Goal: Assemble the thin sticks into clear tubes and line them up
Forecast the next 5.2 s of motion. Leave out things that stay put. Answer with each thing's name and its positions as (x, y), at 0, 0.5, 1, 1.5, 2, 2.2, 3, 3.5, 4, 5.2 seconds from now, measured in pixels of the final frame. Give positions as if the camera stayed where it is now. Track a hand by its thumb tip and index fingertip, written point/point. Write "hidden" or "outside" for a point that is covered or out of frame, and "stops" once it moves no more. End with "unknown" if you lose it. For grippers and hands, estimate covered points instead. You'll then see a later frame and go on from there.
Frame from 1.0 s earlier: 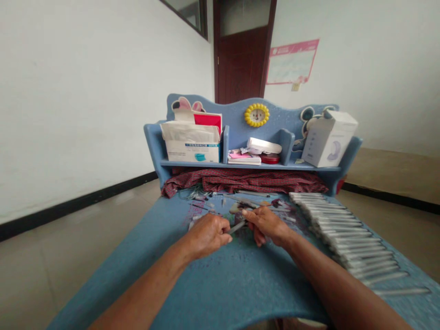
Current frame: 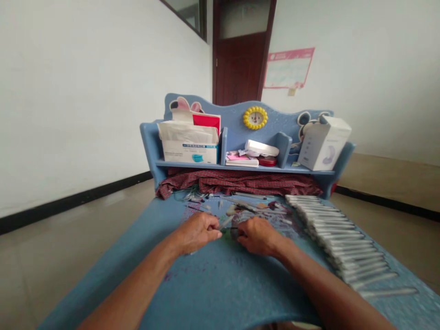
small black pen tip: hidden hidden hidden hidden (234, 203) (234, 202) (234, 205) (235, 208) (238, 223) hidden
left hand: (220, 235)/(214, 240) (218, 234)/(210, 239) (216, 233)/(207, 236) (215, 233)/(207, 238) (221, 230)/(216, 236) (222, 230)/(216, 236) (223, 231)/(217, 239) (223, 235)/(217, 244) (220, 245)/(215, 249) (222, 244)/(216, 248)
right hand: (240, 239)/(242, 239) (263, 200)/(264, 200) unknown

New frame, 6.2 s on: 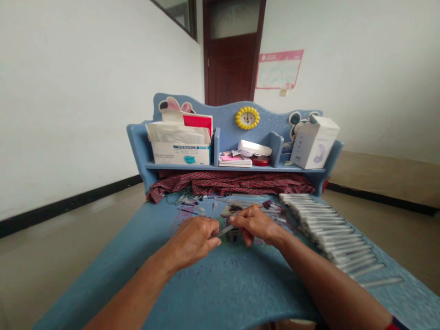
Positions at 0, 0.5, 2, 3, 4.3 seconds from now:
clear pen tube: (225, 230) (227, 230) (226, 218) (219, 216) (270, 201)
left hand: (218, 243)/(214, 245) (218, 245)/(217, 248) (199, 234)/(195, 236) (201, 212)/(199, 216) (199, 206)/(194, 216)
right hand: (229, 219)/(242, 232) (233, 213)/(245, 227) (241, 209)/(245, 216) (236, 219)/(239, 227) (284, 204)/(283, 208)

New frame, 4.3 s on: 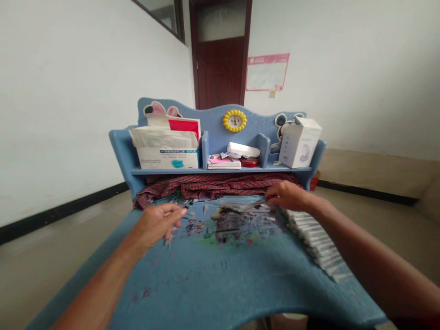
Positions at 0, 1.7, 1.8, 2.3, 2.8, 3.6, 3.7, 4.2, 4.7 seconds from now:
clear pen tube: hidden hidden hidden hidden hidden hidden hidden (174, 203) (156, 204)
left hand: (186, 211)/(182, 222) (168, 230)/(164, 237) (167, 230)/(162, 237) (164, 232)/(161, 238) (168, 229)/(162, 237) (175, 229)/(169, 236) (179, 227)/(174, 234) (188, 214)/(190, 217) (172, 208)/(167, 214)
right hand: (271, 205)/(270, 208) (222, 228)/(223, 231) (213, 228)/(213, 229) (191, 225)/(192, 221) unknown

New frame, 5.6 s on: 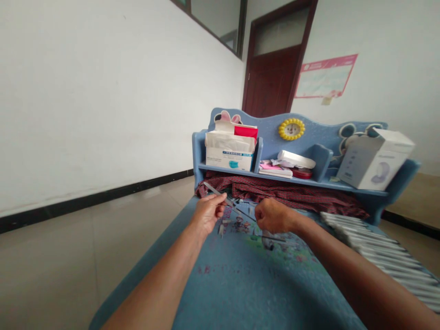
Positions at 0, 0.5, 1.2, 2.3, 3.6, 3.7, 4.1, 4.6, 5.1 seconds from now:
clear pen tube: (216, 192) (219, 193) (205, 179) (229, 195) (234, 198) stops
thin dark refill stick: (242, 213) (227, 194) hidden hidden hidden hidden hidden hidden hidden
small black pen tip: hidden hidden hidden (260, 211) (252, 202) (252, 203) (255, 207) (252, 210) (254, 213)
left hand: (229, 195)/(224, 201) (229, 192)/(226, 197) (203, 180)/(205, 180) (238, 196)/(237, 200) (242, 199)/(241, 201) (242, 199)/(242, 202) (246, 202)/(246, 207) (246, 202)/(246, 208) (249, 206)/(247, 211)

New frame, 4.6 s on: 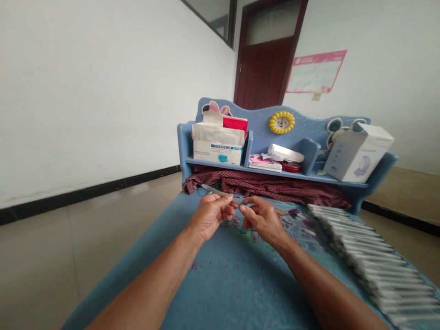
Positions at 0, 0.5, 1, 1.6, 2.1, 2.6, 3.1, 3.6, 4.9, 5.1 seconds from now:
clear pen tube: (220, 193) (222, 195) (219, 192) (221, 190) (221, 194) (222, 191) (222, 194) (227, 202) (204, 191) (204, 190)
left hand: (234, 198)/(234, 204) (236, 201)/(235, 207) (235, 199)/(232, 203) (237, 200)/(235, 202) (236, 199)/(233, 203) (235, 199)/(233, 202) (235, 201)/(232, 202) (238, 202)/(234, 206) (208, 187)/(207, 192) (208, 187)/(208, 192)
right hand: (241, 206)/(241, 210) (244, 208)/(243, 221) (241, 211)/(243, 220) (245, 207)/(243, 220) (244, 211)/(243, 223) (242, 208)/(240, 221) (241, 215)/(243, 219) (245, 215)/(244, 219) (237, 239)/(240, 235) (237, 240)/(241, 236)

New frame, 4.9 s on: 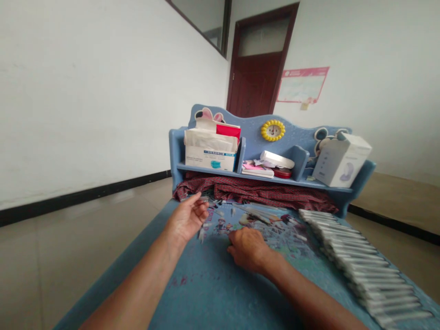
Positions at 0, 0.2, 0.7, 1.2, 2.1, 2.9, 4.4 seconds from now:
clear pen tube: (197, 199) (196, 199) (198, 199) (200, 200) (212, 206) stops
left hand: (201, 195)/(200, 200) (201, 195)/(201, 200) (204, 196)/(205, 203) (206, 197)/(206, 203) (219, 202)/(220, 208) (223, 205)/(224, 211) (226, 206)/(227, 209)

